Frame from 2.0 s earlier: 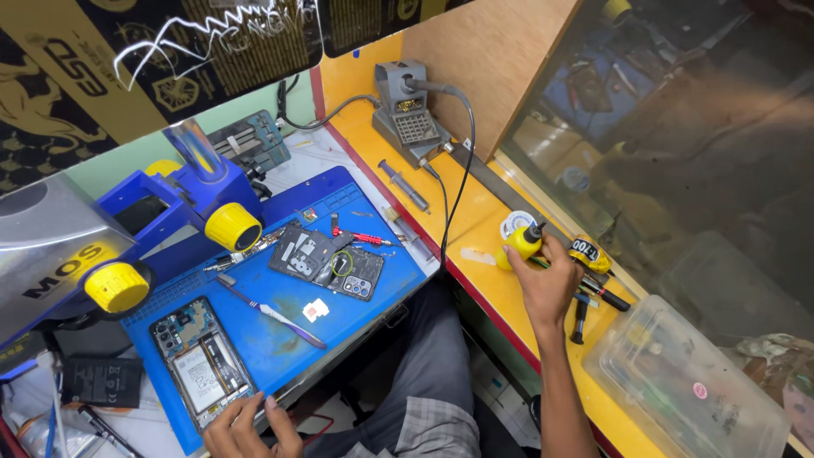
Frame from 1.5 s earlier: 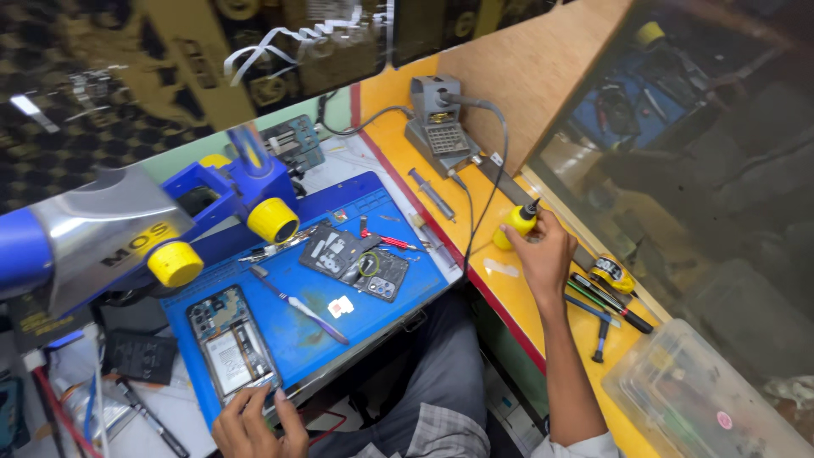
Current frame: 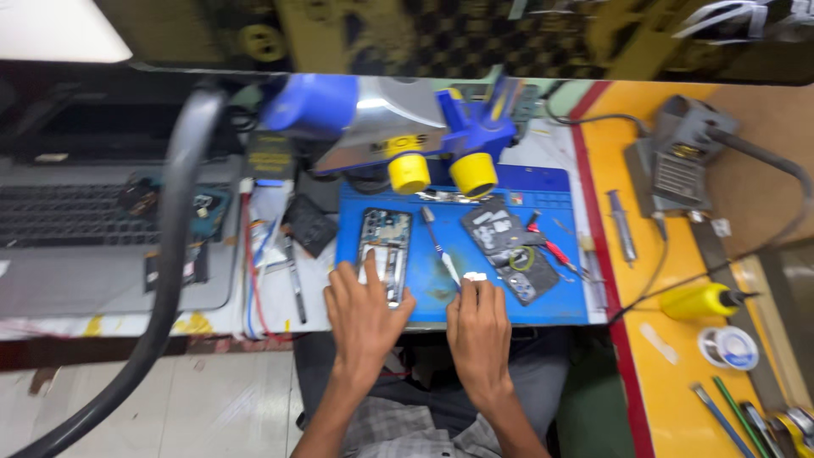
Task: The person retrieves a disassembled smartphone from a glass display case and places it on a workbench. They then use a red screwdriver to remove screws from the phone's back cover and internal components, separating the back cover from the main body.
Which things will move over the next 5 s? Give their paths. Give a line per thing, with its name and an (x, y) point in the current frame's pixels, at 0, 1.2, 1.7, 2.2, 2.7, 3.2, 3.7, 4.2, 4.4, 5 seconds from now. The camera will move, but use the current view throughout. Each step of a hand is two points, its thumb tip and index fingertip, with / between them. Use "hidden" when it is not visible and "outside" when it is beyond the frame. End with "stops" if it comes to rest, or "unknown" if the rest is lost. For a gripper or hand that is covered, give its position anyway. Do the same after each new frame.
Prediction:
blue and white toothbrush: (445, 258) (742, 419) (719, 402) stops
opened smartphone body: (383, 257) (423, 277) stops
black plastic motherboard cover: (497, 232) (497, 232) (506, 234) (500, 238) (498, 234) (495, 225) (495, 223) (434, 239) stops
left hand: (407, 290)/(370, 252) (437, 288)/(394, 252) (392, 253)/(387, 242) (393, 253)/(388, 240) (394, 254)/(388, 238) (394, 253)/(389, 237) (395, 254)/(389, 238) (390, 266)/(405, 236) (392, 270)/(414, 240) (394, 268)/(414, 242)
right hand: (461, 298)/(467, 281) (709, 400)/(719, 403) (518, 258)/(520, 213) (506, 261)/(504, 224) (503, 254)/(505, 214) (505, 227)/(505, 205) (510, 218)/(512, 202) (450, 236)/(453, 222) (452, 237)/(456, 223) (446, 242)/(453, 221)

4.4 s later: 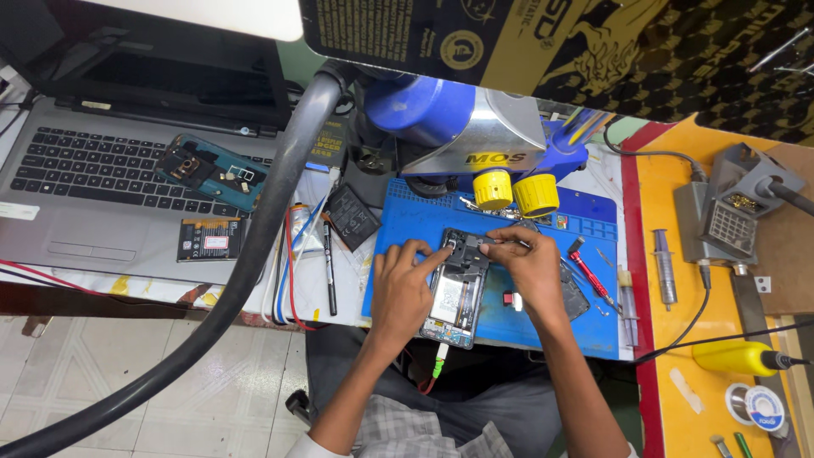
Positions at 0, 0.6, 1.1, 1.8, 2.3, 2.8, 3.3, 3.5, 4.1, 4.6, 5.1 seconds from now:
left hand: (420, 275)/(447, 249) (422, 274)/(447, 250) (423, 272)/(447, 249) (448, 270)/(446, 254) (449, 265)/(446, 256) (460, 282)/(472, 253) (461, 280)/(472, 253) (463, 281)/(473, 252) (464, 268)/(475, 250) (450, 263)/(468, 235) (452, 259)/(449, 221)
right hand: (484, 250)/(488, 236) (476, 254)/(486, 233) (465, 269)/(482, 231) (466, 268)/(479, 234) (469, 266)/(479, 230) (480, 266)/(500, 235) (482, 265)/(495, 239) (482, 267)/(489, 242) (491, 270)/(502, 238) (480, 273)/(484, 252) (489, 279)/(481, 249)

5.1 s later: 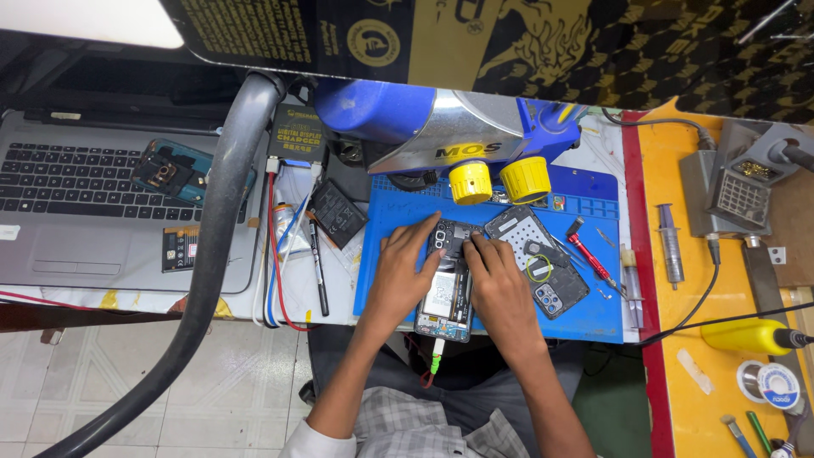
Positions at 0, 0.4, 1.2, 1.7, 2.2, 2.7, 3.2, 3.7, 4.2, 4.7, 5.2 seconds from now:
black plastic motherboard cover: (455, 240) (456, 241) (456, 242) (453, 240) (453, 242) (495, 251) (502, 273) (502, 275) (505, 274) (546, 260) (543, 256)
left hand: (439, 253)/(434, 213) (440, 250)/(439, 216) (433, 247)/(437, 211) (428, 241)/(435, 211) (427, 241)/(433, 213) (426, 231)/(429, 215) (434, 229)/(425, 226) (433, 230)/(427, 234) (433, 233)/(429, 234) (439, 230)/(431, 231) (430, 225)/(424, 225)
right hand: (480, 272)/(470, 241) (477, 269)/(468, 240) (476, 273)/(467, 240) (470, 261)/(466, 239) (482, 252)/(470, 228) (526, 267)/(516, 244) (526, 298)/(518, 277) (525, 296)/(517, 276) (526, 294)/(517, 276) (562, 282)/(557, 267) (547, 273)/(541, 260)

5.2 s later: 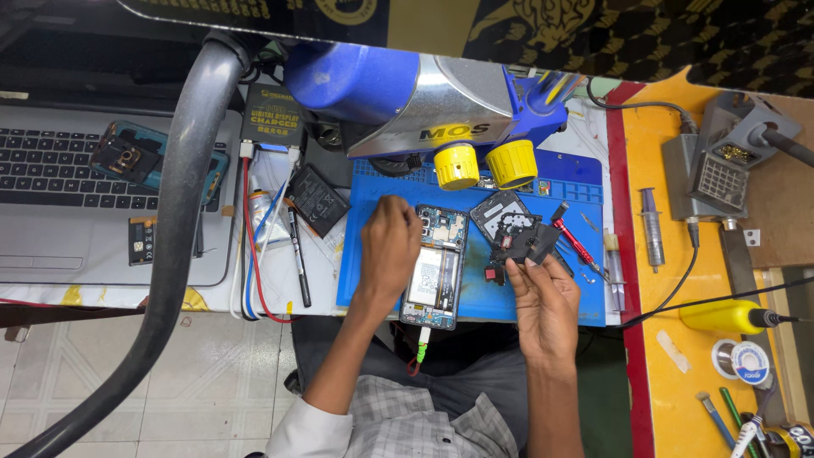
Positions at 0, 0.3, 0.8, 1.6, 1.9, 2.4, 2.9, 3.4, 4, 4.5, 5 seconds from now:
black plastic motherboard cover: (525, 243) (526, 247) (541, 255) (554, 268) (570, 265) (568, 264) (560, 264) (557, 262) (565, 263) (491, 231) (441, 233)
left hand: (411, 212)/(405, 213) (380, 198)/(384, 210) (500, 273)/(529, 252) (517, 264)/(546, 252) (514, 246)/(524, 234) (524, 260)/(529, 247) (531, 272)/(548, 262) (534, 273)/(544, 261) (506, 238)/(507, 233) (404, 213)/(404, 209) (414, 228)/(411, 221)
right hand: (530, 260)/(523, 247) (531, 264)/(524, 251) (547, 278)/(541, 261) (565, 289)/(557, 275) (582, 285)/(575, 272) (582, 285)/(574, 270) (567, 285)/(558, 268) (563, 285)/(556, 270) (576, 286)/(569, 270) (506, 254)/(506, 236) (469, 254)/(461, 239)

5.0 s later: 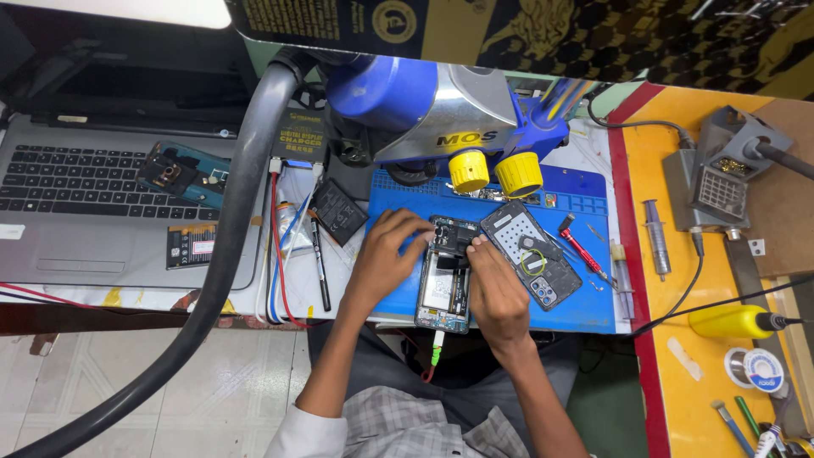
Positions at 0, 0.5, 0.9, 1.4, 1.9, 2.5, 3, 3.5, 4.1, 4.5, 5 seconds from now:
red precision screwdriver: (584, 254) (584, 254) (584, 254) (584, 254) (584, 254) (584, 254) (584, 254) (584, 254) (582, 254) (637, 251) (556, 282)
left hand: (429, 236)/(427, 230) (423, 234)/(423, 224) (415, 238)/(437, 221) (438, 250)/(440, 231) (437, 248)/(449, 221) (445, 260)/(455, 229) (443, 261)/(456, 230) (463, 257)/(456, 236) (469, 252)/(458, 232) stops
right hand: (482, 261)/(474, 246) (476, 258)/(470, 246) (475, 254)/(465, 242) (473, 266)/(461, 246) (474, 272)/(460, 251) (479, 262)/(466, 232) (489, 279)/(472, 246) (488, 294)/(473, 256) (584, 268)/(593, 253) (623, 261)/(631, 251) (534, 285)/(595, 261)

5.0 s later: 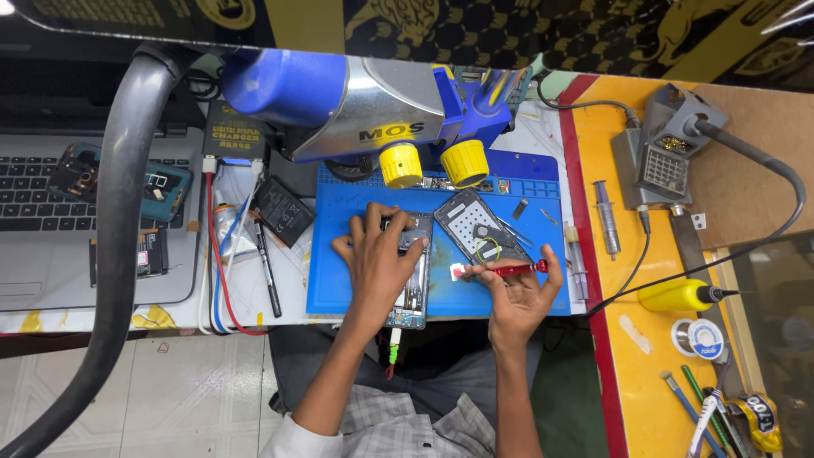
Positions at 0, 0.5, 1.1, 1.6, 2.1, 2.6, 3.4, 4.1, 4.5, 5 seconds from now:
red precision screwdriver: (511, 267) (510, 267) (499, 245) (486, 241) (489, 243) (482, 241) (487, 245) (481, 247) (475, 249) (473, 246)
left hand: (426, 246)/(410, 228) (426, 244)/(409, 229) (421, 244)/(410, 230) (424, 243)/(412, 229) (424, 244)/(412, 230) (423, 244)/(412, 230) (429, 261)/(422, 247) (428, 260)/(417, 254) (428, 262)/(420, 247) (415, 250)/(418, 220)
right hand: (490, 271)/(547, 243) (486, 269)/(537, 248) (472, 240)/(518, 230) (458, 238)/(502, 223) (460, 238)/(504, 224) (456, 239)/(499, 223) (455, 243)/(503, 229) (450, 247)/(499, 228) (448, 250)/(494, 230) (454, 246)/(494, 222)

